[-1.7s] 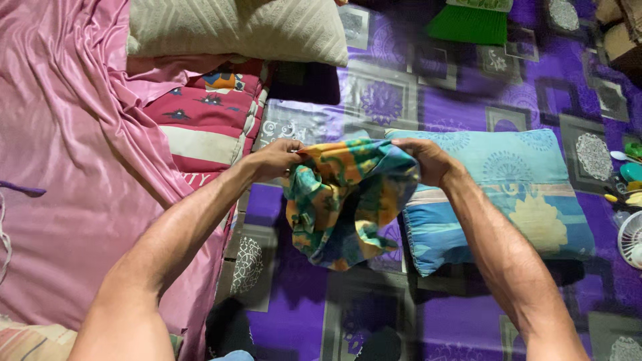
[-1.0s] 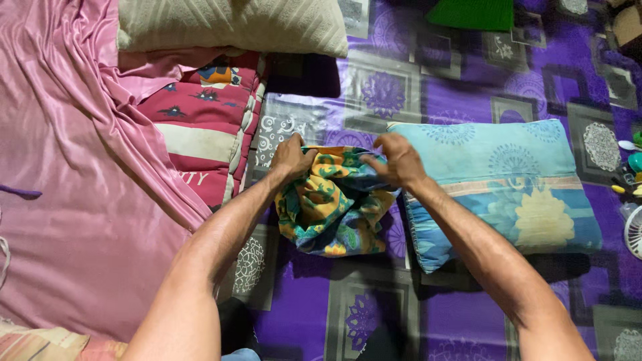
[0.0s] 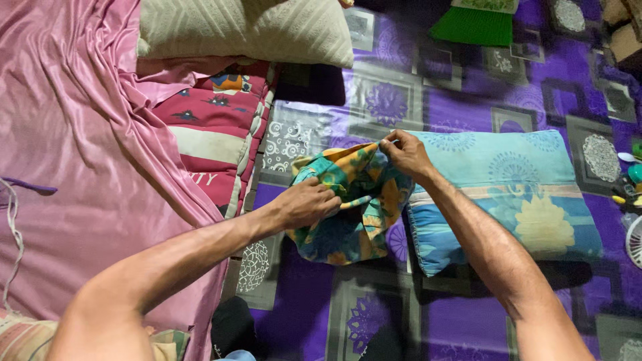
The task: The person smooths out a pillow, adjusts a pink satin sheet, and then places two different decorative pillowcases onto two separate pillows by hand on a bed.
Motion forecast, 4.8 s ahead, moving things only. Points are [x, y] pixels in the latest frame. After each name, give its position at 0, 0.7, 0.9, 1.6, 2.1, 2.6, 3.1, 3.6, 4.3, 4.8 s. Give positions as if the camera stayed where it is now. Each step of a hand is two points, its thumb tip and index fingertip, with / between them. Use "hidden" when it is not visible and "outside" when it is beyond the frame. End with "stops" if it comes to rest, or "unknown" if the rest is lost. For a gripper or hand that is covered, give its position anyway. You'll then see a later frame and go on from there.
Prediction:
green, yellow and blue floral ruffled pillowcase: [349, 204] [350, 211] [348, 216] [348, 203] [335, 206] [341, 203] [333, 201] [334, 210] [341, 192] [353, 185]
left hand: [324, 213]/[330, 205] [328, 223]/[326, 203] [337, 219]/[354, 200] [325, 145]/[326, 142] [324, 161]/[334, 152] [323, 152]/[321, 141] [320, 142]/[320, 126] [329, 179]/[328, 179] [350, 126]/[357, 122] [360, 146]/[348, 127]
right hand: [382, 142]/[385, 144] [389, 149]/[399, 140] [379, 161]/[381, 155] [380, 219]/[386, 186] [355, 178]/[357, 154] [363, 139]/[362, 149] [371, 138]/[380, 130] [346, 204]/[346, 188] [358, 165]/[358, 148] [393, 127]/[388, 134]

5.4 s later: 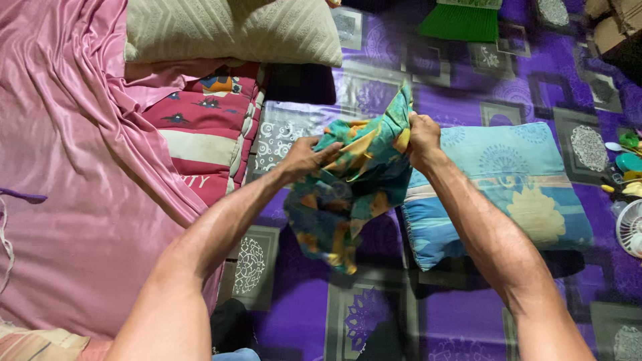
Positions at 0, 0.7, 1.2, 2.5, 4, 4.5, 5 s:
green, yellow and blue floral ruffled pillowcase: [351, 175] [321, 183] [319, 183] [322, 193] [322, 152] [322, 141] [304, 212]
left hand: [336, 147]/[333, 155] [318, 156]/[306, 153] [316, 153]/[307, 147] [315, 193]/[320, 181] [257, 91]/[255, 76] [253, 164]/[246, 152] [268, 236]/[264, 225]
right hand: [407, 112]/[403, 118] [360, 160]/[361, 153] [339, 194]/[334, 175] [340, 187]/[348, 167] [399, 128]/[396, 130] [390, 160]/[385, 148] [356, 241]/[351, 228]

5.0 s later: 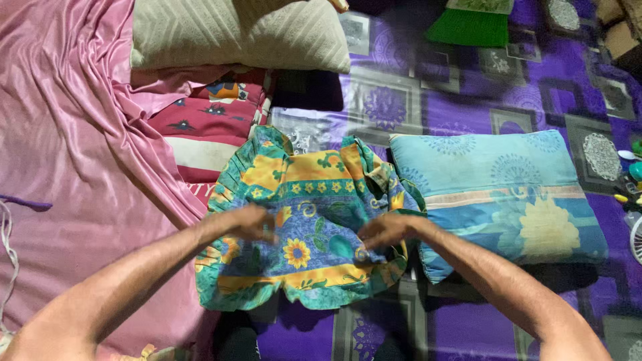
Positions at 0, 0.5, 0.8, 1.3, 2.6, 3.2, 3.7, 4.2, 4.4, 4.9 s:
green, yellow and blue floral ruffled pillowcase: [311, 221] [310, 226] [312, 224] [278, 191] [269, 191] [281, 191] [262, 206] [262, 211] [258, 209] [263, 203]
left hand: [275, 244]/[270, 233] [271, 146]/[257, 131] [264, 151]/[254, 139] [158, 123]/[148, 120] [259, 247]/[256, 226] [225, 266]/[228, 257] [187, 270]/[186, 265] [324, 195]/[308, 195] [310, 190]/[304, 190] [314, 181]/[314, 170]
right hand: [363, 250]/[358, 237] [365, 137]/[369, 137] [361, 179]/[366, 165] [386, 151]/[386, 137] [380, 227]/[385, 221] [344, 231]/[336, 212] [350, 220]/[345, 215] [348, 170]/[354, 166] [358, 151]/[360, 155] [354, 189]/[351, 184]

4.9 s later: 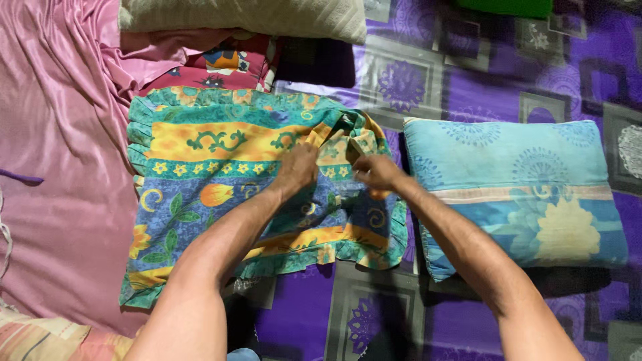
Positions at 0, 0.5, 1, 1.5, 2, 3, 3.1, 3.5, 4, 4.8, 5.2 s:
green, yellow and blue floral ruffled pillowcase: [259, 187] [251, 188] [261, 179] [258, 183] [259, 186] [248, 184] [247, 185] [245, 187] [242, 186] [260, 169] [258, 171]
light blue pillow with flower print: [515, 196] [515, 196] [515, 196] [513, 192] [515, 197] [419, 205] [419, 203] [421, 198] [418, 198] [427, 193] [428, 187]
left hand: [314, 165]/[315, 154] [321, 195]/[324, 192] [302, 196]/[306, 187] [316, 174]/[309, 158] [312, 172]/[309, 168] [307, 173]/[297, 170] [309, 174]/[296, 166] [305, 163]/[295, 160] [300, 127]/[295, 132] [326, 163]/[325, 141] [317, 163]/[295, 164]
right hand: [356, 177]/[354, 171] [360, 218]/[360, 215] [383, 222]/[382, 221] [428, 196]/[456, 173] [458, 171]/[462, 164] [334, 188]/[333, 174] [332, 166]/[334, 151] [346, 149]/[350, 128] [353, 147]/[353, 130] [386, 106]/[396, 100] [335, 246]/[332, 202]

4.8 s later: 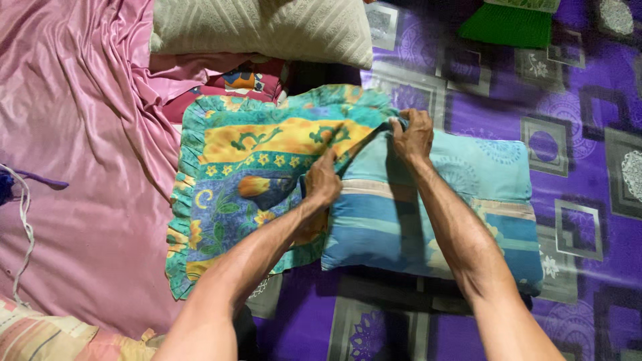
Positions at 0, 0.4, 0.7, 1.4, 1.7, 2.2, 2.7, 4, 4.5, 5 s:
green, yellow and blue floral ruffled pillowcase: [269, 178] [267, 180] [266, 180] [290, 152] [282, 158] [287, 158] [286, 160] [290, 161] [277, 174] [275, 173]
light blue pillow with flower print: [431, 206] [431, 198] [428, 197] [447, 169] [444, 158] [447, 158] [431, 176] [435, 188] [411, 223] [409, 221]
left hand: [333, 174]/[332, 153] [324, 175]/[302, 175] [320, 177]/[307, 183] [345, 167]/[344, 165] [349, 159]/[345, 166] [345, 179]/[344, 177] [336, 193]/[333, 198] [355, 194]/[345, 195] [338, 197]/[320, 190] [354, 148]/[347, 146]
right hand: [392, 121]/[401, 116] [339, 255]/[337, 211] [354, 247]/[339, 220] [403, 159]/[397, 137] [410, 160]/[402, 138] [409, 160]/[401, 136] [371, 186]/[355, 168] [377, 212]/[378, 201] [361, 201]/[365, 184] [380, 159]/[387, 152]

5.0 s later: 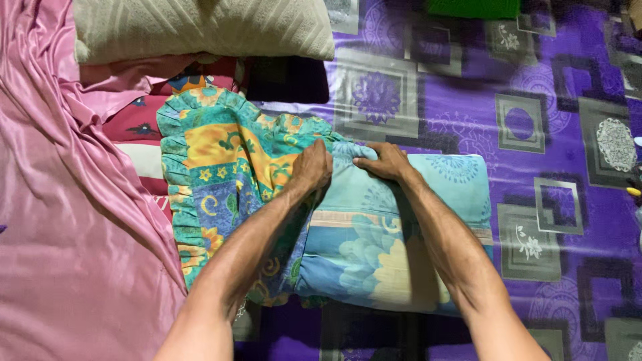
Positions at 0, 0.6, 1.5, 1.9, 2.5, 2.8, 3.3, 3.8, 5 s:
green, yellow and blue floral ruffled pillowcase: [246, 189] [260, 172] [256, 185] [246, 185] [252, 175] [256, 175] [259, 182] [259, 187] [220, 208]
left hand: [328, 153]/[321, 150] [371, 143]/[368, 143] [304, 237]/[298, 231] [338, 213]/[328, 212] [326, 215]/[325, 180] [340, 202]/[333, 160] [259, 253]/[241, 225] [147, 271]/[177, 225] [340, 168]/[331, 156]
right hand: [355, 162]/[363, 152] [397, 138]/[404, 135] [329, 238]/[326, 222] [341, 235]/[338, 227] [327, 192]/[327, 169] [334, 181]/[340, 155] [299, 281]/[304, 219] [350, 237]/[323, 226] [377, 176]/[387, 155]

